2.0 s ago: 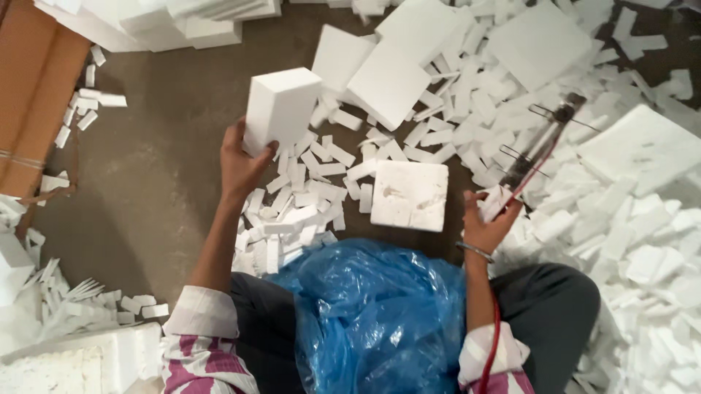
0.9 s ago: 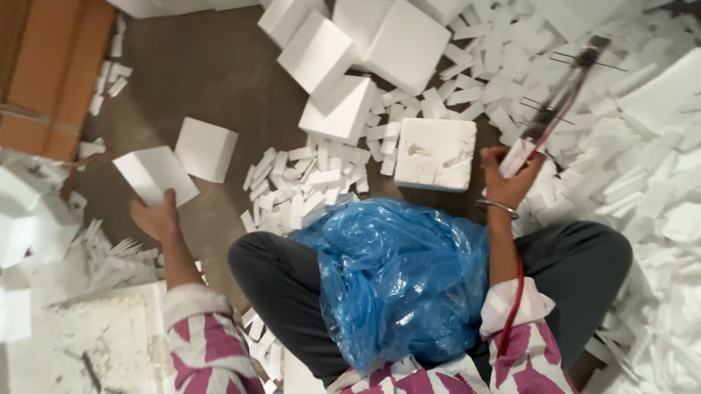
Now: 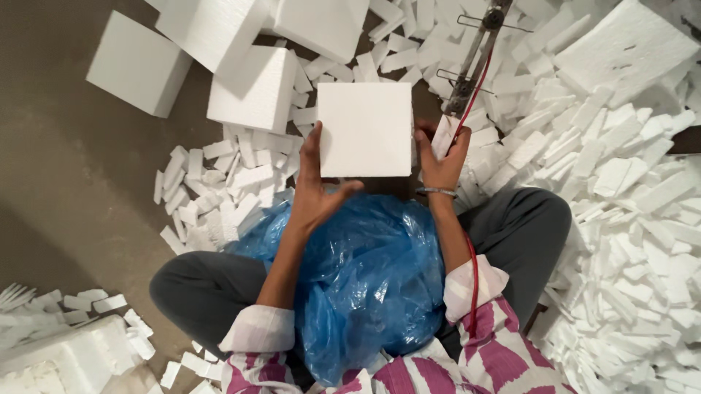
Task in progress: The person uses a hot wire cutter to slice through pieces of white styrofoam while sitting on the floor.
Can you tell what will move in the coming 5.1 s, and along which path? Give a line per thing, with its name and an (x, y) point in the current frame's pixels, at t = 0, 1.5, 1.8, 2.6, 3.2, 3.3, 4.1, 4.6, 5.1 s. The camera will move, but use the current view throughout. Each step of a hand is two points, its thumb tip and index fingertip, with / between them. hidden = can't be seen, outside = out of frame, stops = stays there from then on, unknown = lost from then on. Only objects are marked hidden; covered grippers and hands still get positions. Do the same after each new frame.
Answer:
hot wire cutter with red cable: (469, 79) (452, 92) (411, 119) (400, 133) (374, 140) (370, 141) (433, 86) (488, 61) (484, 64)
white styrofoam block: (365, 129) (364, 125) (364, 127) (360, 126) (359, 126) (360, 125) (361, 119) (380, 138) (393, 126)
left hand: (360, 181)/(315, 123) (372, 169)/(333, 130) (372, 173)/(336, 131) (366, 172)/(334, 133) (362, 171)/(332, 138) (362, 171)/(332, 138) (361, 172)/(334, 138) (338, 179)/(344, 140) (373, 139)/(365, 134)
right hand: (417, 134)/(442, 127) (444, 159)/(456, 153) (423, 185)/(433, 176) (405, 188)/(414, 179) (381, 194)/(389, 183) (379, 195)/(385, 183) (417, 174)/(430, 167) (449, 107)/(474, 101) (437, 104)/(467, 98)

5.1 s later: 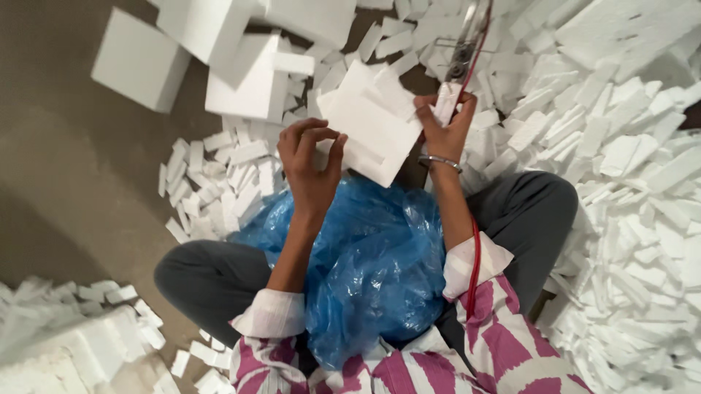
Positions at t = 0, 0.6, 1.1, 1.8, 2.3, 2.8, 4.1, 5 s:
hot wire cutter with red cable: (462, 57) (467, 63) (459, 62) (456, 54) (433, 102) (400, 112) (359, 136) (494, 65)
white styrofoam block: (368, 123) (370, 119) (368, 110) (362, 114) (363, 118) (359, 116) (351, 119) (362, 109)
left hand: (350, 137)/(341, 131) (289, 136)/(251, 125) (353, 160)/(328, 117) (361, 166)/(325, 127) (368, 168)/(333, 128) (366, 167)/(334, 125) (362, 166)/(320, 123) (352, 155)/(309, 120)
right hand: (418, 100)/(448, 92) (421, 101)/(451, 97) (421, 108)/(445, 106) (426, 112)/(446, 103) (441, 167)/(455, 157) (418, 169)/(428, 157) (369, 188)/(378, 180) (441, 109)/(468, 108)

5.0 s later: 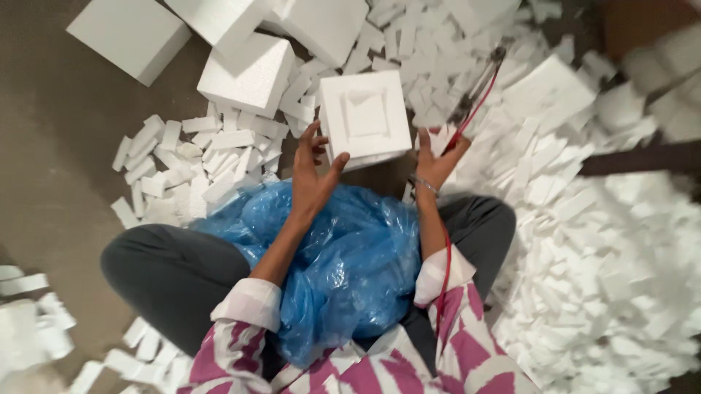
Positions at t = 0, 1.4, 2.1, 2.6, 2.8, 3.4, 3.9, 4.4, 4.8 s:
hot wire cutter with red cable: (473, 101) (458, 96) (442, 102) (437, 103) (436, 103) (425, 111) (402, 119) (398, 119) (404, 118)
white styrofoam block: (245, 73) (239, 58) (356, 121) (361, 123) (362, 124) (365, 119) (363, 121) (367, 116) (366, 116)
left hand: (349, 156)/(313, 118) (257, 103)/(267, 47) (365, 174)/(321, 118) (360, 166)/(332, 118) (359, 166)/(331, 117) (362, 163)/(330, 116) (360, 165)/(332, 117) (356, 163)/(335, 115) (355, 162)/(335, 117)
right hand: (426, 130)/(447, 133) (412, 131)/(439, 130) (413, 130)/(433, 129) (410, 135)/(431, 131) (409, 137)/(431, 131) (422, 163)/(435, 157) (404, 173)/(413, 166) (401, 171)/(411, 159) (408, 174)/(417, 166)

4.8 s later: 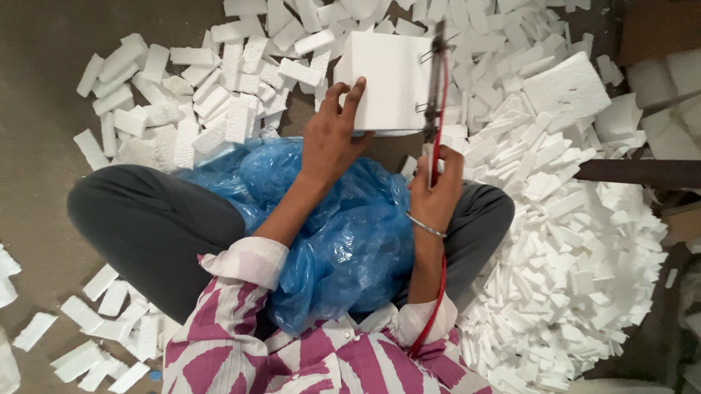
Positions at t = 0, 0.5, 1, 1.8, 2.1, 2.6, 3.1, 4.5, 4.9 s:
hot wire cutter with red cable: (435, 96) (417, 96) (400, 98) (381, 98) (394, 95) (530, 67) (530, 56) (428, 102) (415, 104)
white styrofoam block: (389, 82) (388, 80) (386, 79) (383, 79) (382, 77) (403, 100) (409, 86) (392, 91) (396, 89)
left hand: (368, 132)/(361, 77) (369, 132)/(359, 76) (368, 131)/(358, 76) (366, 132)/(356, 74) (364, 131)/(355, 73) (350, 127)/(356, 72) (385, 144)/(360, 67) (376, 149)/(361, 67) (376, 148)/(361, 68)
right hand: (424, 159)/(434, 151) (404, 154)/(415, 151) (387, 154)/(398, 148) (373, 157)/(385, 147) (380, 160)/(390, 151) (478, 99)/(498, 104) (478, 110)/(492, 114) (422, 158)/(434, 152) (411, 161)/(422, 155)

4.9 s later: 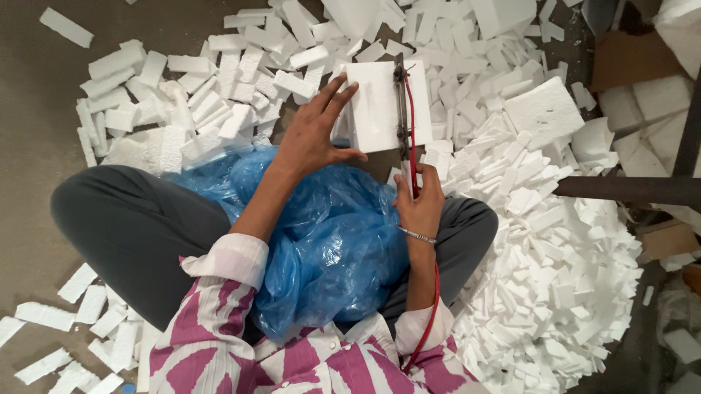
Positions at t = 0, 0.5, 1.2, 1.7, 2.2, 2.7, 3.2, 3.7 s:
hot wire cutter with red cable: (403, 120) (389, 127) (383, 126) (495, 85) (457, 80) (451, 97) (449, 90) (441, 101)
white styrofoam block: (386, 105) (383, 106) (385, 107) (389, 100) (225, 154) hidden hidden hidden
white styrofoam block: outside outside outside outside outside outside outside (382, 70)
left hand: (364, 160)/(353, 83) (364, 161)/(353, 83) (360, 157)/(354, 83) (363, 142)/(339, 84) (159, 124)/(164, 91) outside outside (340, 98)/(316, 62)
right hand: (398, 174)/(409, 169) (385, 176)/(395, 171) (378, 179)/(388, 171) (438, 123)/(466, 128) (400, 128)/(429, 130) (399, 126)/(431, 129) (401, 121)/(429, 122) (402, 125)/(424, 128)

